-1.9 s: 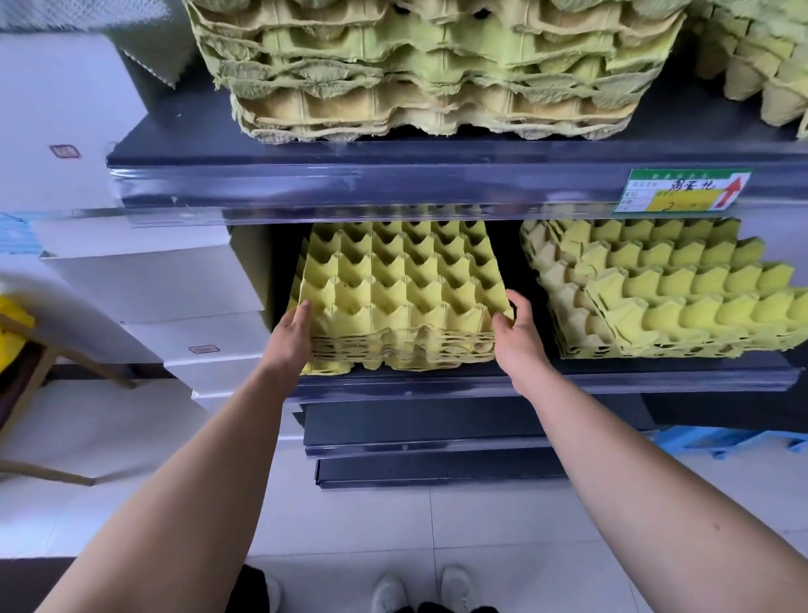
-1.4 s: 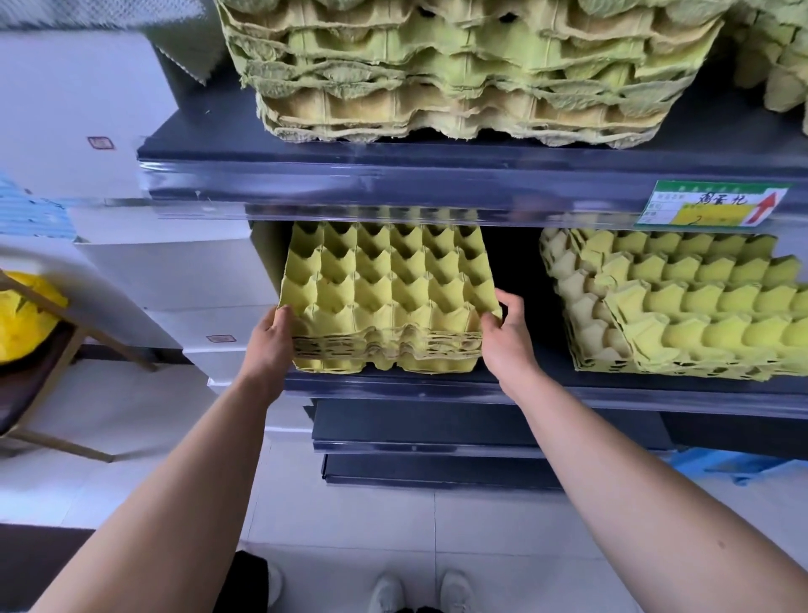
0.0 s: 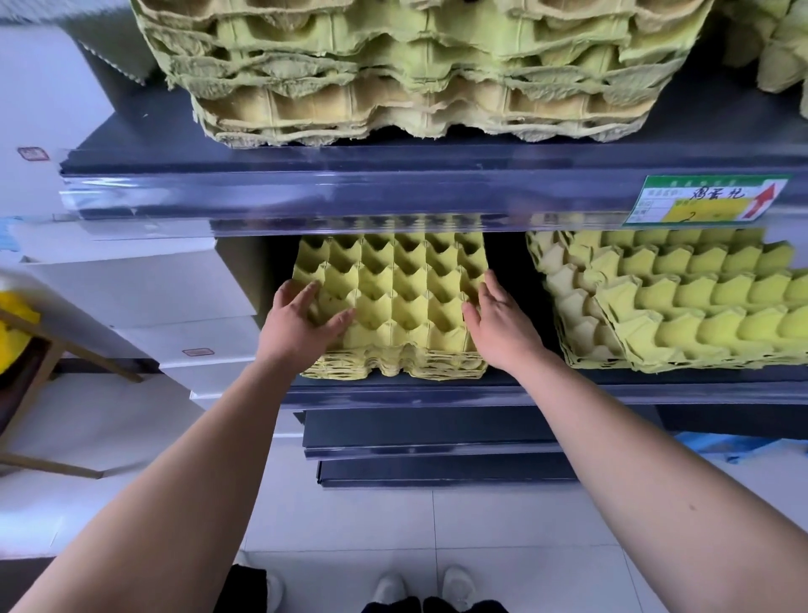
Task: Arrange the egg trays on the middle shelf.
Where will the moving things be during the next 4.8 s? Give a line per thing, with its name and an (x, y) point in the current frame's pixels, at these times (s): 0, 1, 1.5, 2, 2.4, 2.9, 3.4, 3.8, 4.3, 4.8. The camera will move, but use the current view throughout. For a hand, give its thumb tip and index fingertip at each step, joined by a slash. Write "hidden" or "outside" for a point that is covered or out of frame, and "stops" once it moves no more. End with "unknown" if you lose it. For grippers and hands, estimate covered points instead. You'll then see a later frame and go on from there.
stack of yellow egg trays: (688, 301) (688, 301) (701, 291) (678, 281) (677, 274) (660, 276) (662, 265) (703, 276) (716, 280) (721, 285)
left hand: (353, 310)/(316, 280) (385, 317)/(347, 283) (723, 360)/(668, 317) (717, 358)/(689, 303) (710, 327)/(691, 273) (684, 333)/(669, 275) (710, 310)/(670, 264) (747, 332)/(706, 279) outside/(760, 364) (761, 339)/(747, 341)
right hand: (465, 303)/(485, 281) (493, 329)/(495, 301) (777, 354)/(772, 303) (807, 350)/(804, 293) (795, 329)/(800, 274) (783, 332)/(781, 275) (803, 306)/(797, 262) outside outside outside

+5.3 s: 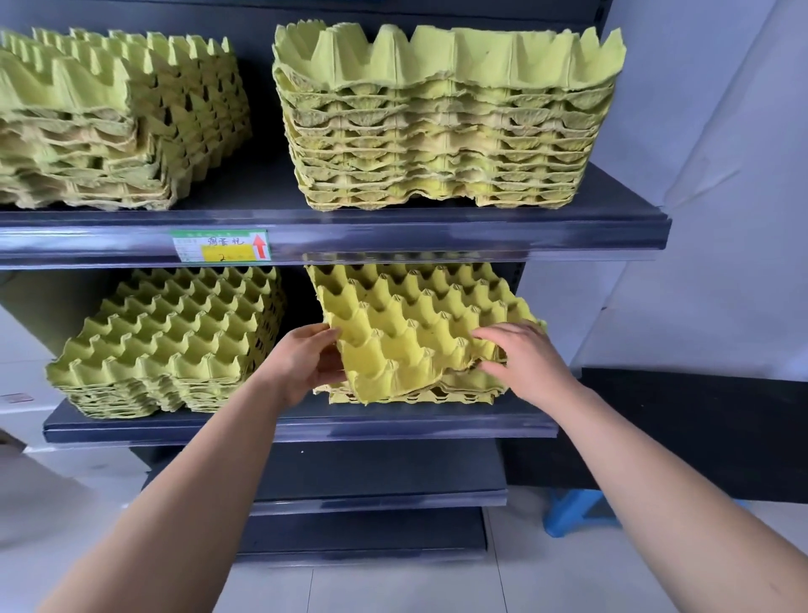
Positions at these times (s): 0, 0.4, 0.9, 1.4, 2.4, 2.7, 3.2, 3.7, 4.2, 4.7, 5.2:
stack of yellow egg trays: (417, 326) (414, 326) (412, 327) (418, 326) (408, 317) (406, 319) (399, 321) (390, 325) (394, 317) (396, 317) (398, 326)
left hand: (337, 329)/(352, 335) (348, 341)/(339, 324) (343, 350)/(330, 345) (360, 334)/(340, 353) (358, 336)/(322, 359) (411, 344)/(377, 349) (423, 362)/(382, 360) (356, 354)/(345, 332) (317, 330)/(319, 329) (316, 313)/(305, 313) (325, 327)/(317, 329)
right hand: (476, 361)/(471, 324) (444, 369)/(456, 336) (455, 376)/(467, 331) (482, 361)/(489, 364) (471, 353)/(487, 340) (457, 367)/(472, 352) (465, 378)/(475, 331) (488, 357)/(493, 305) (455, 352)/(469, 325) (438, 364)/(455, 347) (444, 379)/(455, 361)

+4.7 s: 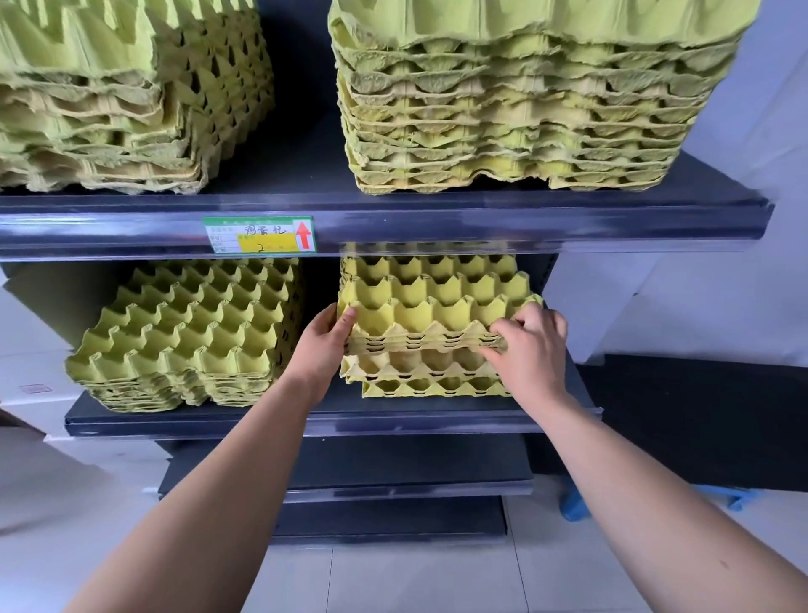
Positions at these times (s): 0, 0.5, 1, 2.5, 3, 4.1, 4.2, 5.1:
stack of yellow egg trays: (437, 308) (437, 318) (432, 319) (445, 320) stops
left hand: (353, 305)/(337, 303) (360, 319)/(349, 320) (374, 332)/(348, 345) (386, 351)/(358, 345) (408, 352)/(369, 334) (385, 370)/(368, 342) (384, 365)/(368, 340) (280, 371)/(265, 341)
right hand: (481, 358)/(499, 341) (484, 373)/(497, 354) (490, 363)/(522, 316) (507, 365)/(535, 327) (496, 355)/(524, 330) (501, 374)/(528, 346) (497, 379)/(521, 355) (370, 381)/(380, 347)

